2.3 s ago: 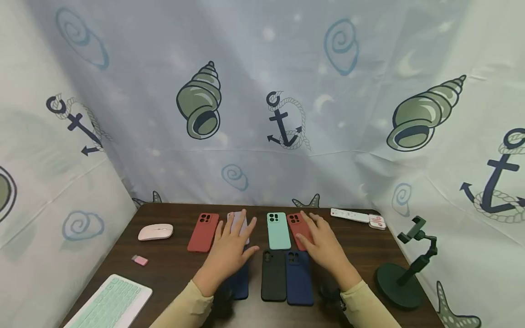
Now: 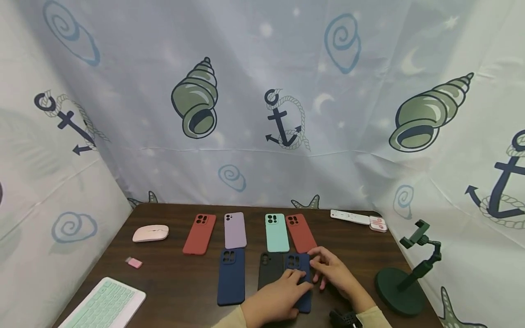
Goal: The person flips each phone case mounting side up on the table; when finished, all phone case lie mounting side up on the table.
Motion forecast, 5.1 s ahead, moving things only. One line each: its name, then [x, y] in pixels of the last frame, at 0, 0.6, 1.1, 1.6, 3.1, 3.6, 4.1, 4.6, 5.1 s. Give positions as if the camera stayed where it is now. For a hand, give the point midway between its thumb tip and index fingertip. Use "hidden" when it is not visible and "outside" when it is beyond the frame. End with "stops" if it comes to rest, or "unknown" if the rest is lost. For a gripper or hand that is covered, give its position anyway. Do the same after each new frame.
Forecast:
navy blue phone case: [299, 282] [302, 280] [306, 277] [305, 276] [305, 284] [312, 282] stops
black phone case: [271, 271] [271, 271] [271, 271] [271, 271] [271, 271] [271, 271] [271, 271] [271, 271] [265, 285]
left hand: [300, 299] [306, 290] [310, 286] [308, 280] [292, 289] [294, 291] [289, 280] [268, 258] [260, 259]
right hand: [302, 257] [305, 257] [306, 255] [301, 254] [304, 261] [309, 257] [312, 251] [285, 252] [276, 252]

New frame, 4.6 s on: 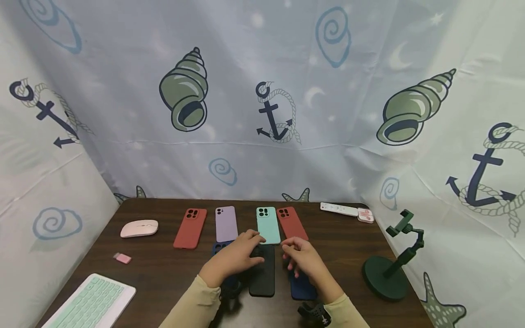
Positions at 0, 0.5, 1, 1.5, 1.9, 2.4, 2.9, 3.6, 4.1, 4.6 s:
left hand: [259, 251] [252, 252] [252, 259] [253, 257] [252, 256] [257, 253] [263, 248] [260, 249] [252, 251] [249, 253]
right hand: [277, 245] [267, 244] [265, 249] [269, 247] [267, 247] [264, 244] [263, 242] [260, 251] stops

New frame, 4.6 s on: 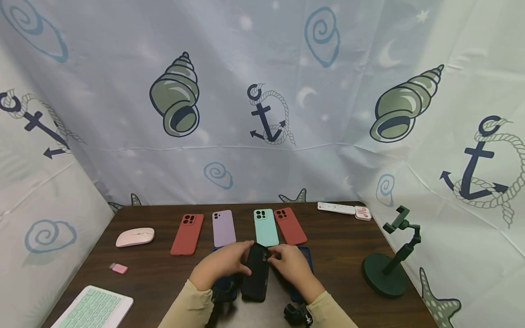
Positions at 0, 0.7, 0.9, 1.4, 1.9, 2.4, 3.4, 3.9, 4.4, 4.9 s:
black phone case: [256, 272] [268, 276] [269, 277] [268, 282] stops
left hand: [247, 257] [253, 266] [252, 266] [245, 254] [209, 256] [207, 261] [207, 261] [209, 261] [216, 255] [221, 251]
right hand: [261, 254] [269, 252] [269, 252] [255, 251] [232, 254] stops

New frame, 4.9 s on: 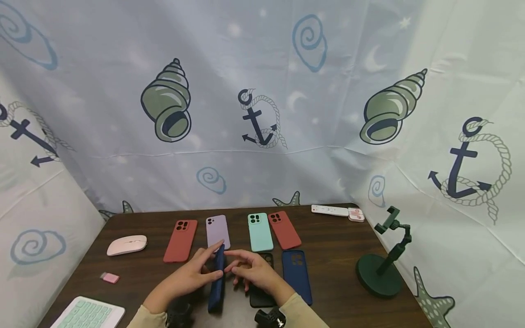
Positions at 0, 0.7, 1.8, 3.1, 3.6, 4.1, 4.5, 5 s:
navy blue phone case: [217, 280] [214, 279] [213, 285] [218, 287] [215, 292] stops
left hand: [215, 256] [210, 255] [203, 267] [203, 268] [195, 248] [171, 239] [174, 244] [176, 248]
right hand: [222, 260] [222, 266] [222, 269] [224, 265] [210, 256] [188, 246] [182, 249] [179, 255]

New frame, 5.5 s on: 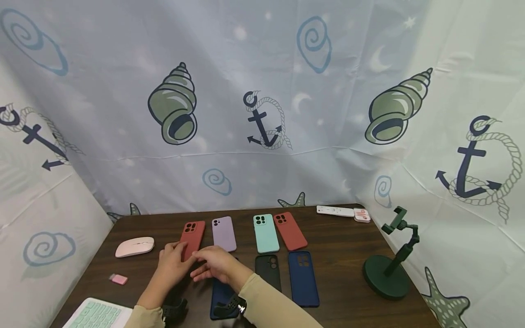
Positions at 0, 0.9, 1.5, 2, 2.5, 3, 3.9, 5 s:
left hand: [185, 249] [188, 246] [183, 244] [179, 243] [181, 250] [180, 259] [198, 242] [221, 240]
right hand: [186, 255] [191, 250] [187, 255] [186, 254] [185, 255] [185, 257] [210, 240] [229, 240]

